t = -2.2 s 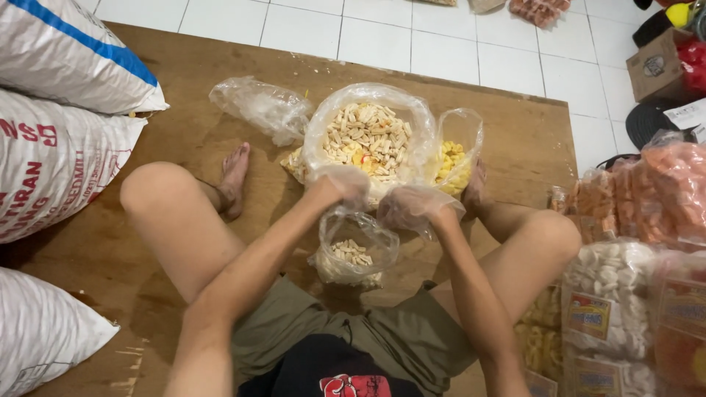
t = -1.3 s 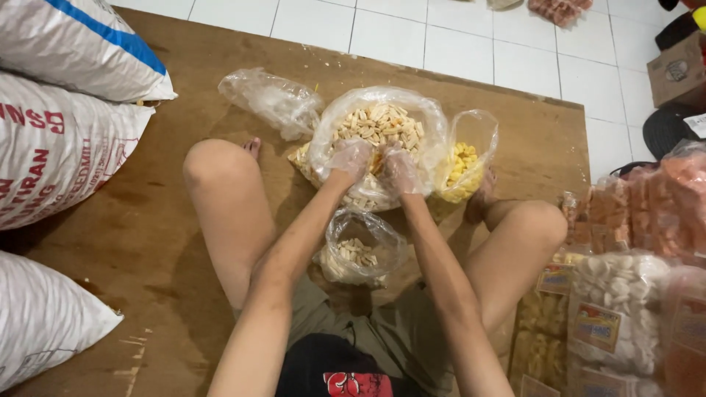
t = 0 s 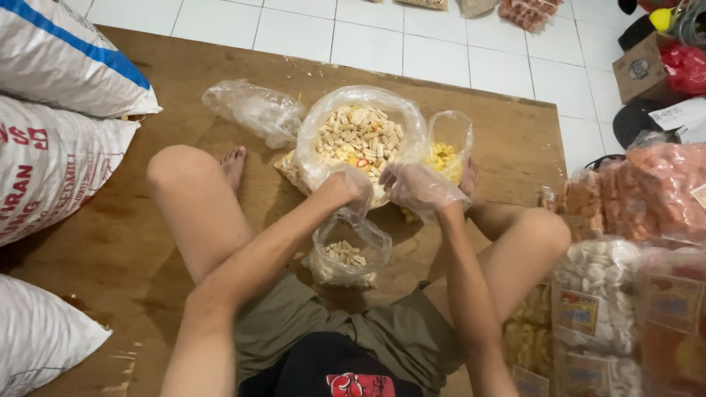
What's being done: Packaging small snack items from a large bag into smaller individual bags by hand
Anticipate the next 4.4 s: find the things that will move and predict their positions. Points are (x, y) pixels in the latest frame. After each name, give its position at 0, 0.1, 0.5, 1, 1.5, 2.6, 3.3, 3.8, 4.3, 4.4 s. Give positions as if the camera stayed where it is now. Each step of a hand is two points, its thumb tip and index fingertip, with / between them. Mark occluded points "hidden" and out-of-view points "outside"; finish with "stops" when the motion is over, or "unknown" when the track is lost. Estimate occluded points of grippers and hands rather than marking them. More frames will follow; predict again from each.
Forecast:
handful of pale snack sticks: (389, 178) (385, 179) (367, 214) hidden hidden hidden hidden hidden hidden hidden
handful of pale snack sticks: hidden hidden hidden hidden hidden (382, 144) (380, 194) (359, 207) hidden hidden
left hand: (361, 207)/(358, 199) (364, 204)/(359, 198) (350, 168)/(344, 165) (354, 161)/(351, 156) (337, 166)/(335, 169) (356, 163)/(352, 164) (352, 221)/(352, 214) (347, 168)/(339, 164) (336, 164)/(337, 160) (339, 161)/(338, 161)
right hand: (387, 198)/(381, 189) (386, 197)/(378, 189) (374, 219)/(362, 202) (379, 171)/(374, 156) (372, 166)/(372, 159) (377, 158)/(379, 153) (379, 203)/(386, 203) (363, 221)/(354, 212) (378, 170)/(378, 159) (378, 174)/(379, 166)

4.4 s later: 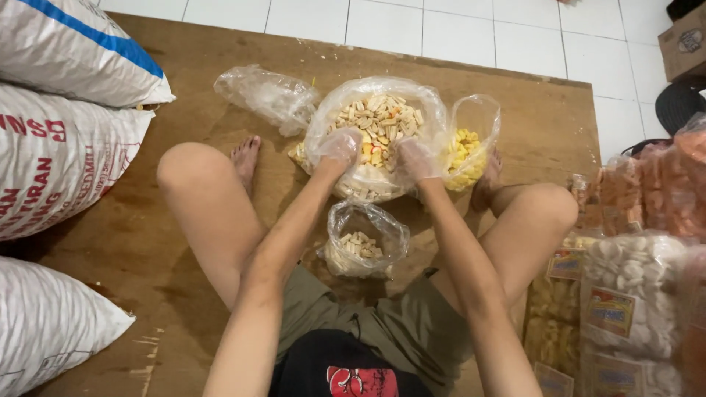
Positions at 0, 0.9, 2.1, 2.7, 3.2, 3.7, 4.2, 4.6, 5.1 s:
handful of pale snack sticks: hidden hidden hidden hidden hidden (391, 152) (389, 125) (397, 160) (392, 205)
left hand: (356, 152)/(355, 152) (362, 148)/(360, 147) (365, 154)/(361, 147) (355, 164)/(353, 166) (362, 161)/(358, 168) (365, 163)/(360, 165) (386, 138)/(381, 135) (364, 208)/(364, 198) (364, 208)/(362, 202)
right hand: (396, 165)/(397, 157) (387, 157)/(388, 151) (385, 161)/(384, 156) (385, 170)/(386, 162) (395, 159)/(395, 162) (388, 166)/(390, 160) (380, 142)/(380, 133) (393, 179)/(389, 172) (387, 222)/(392, 215)

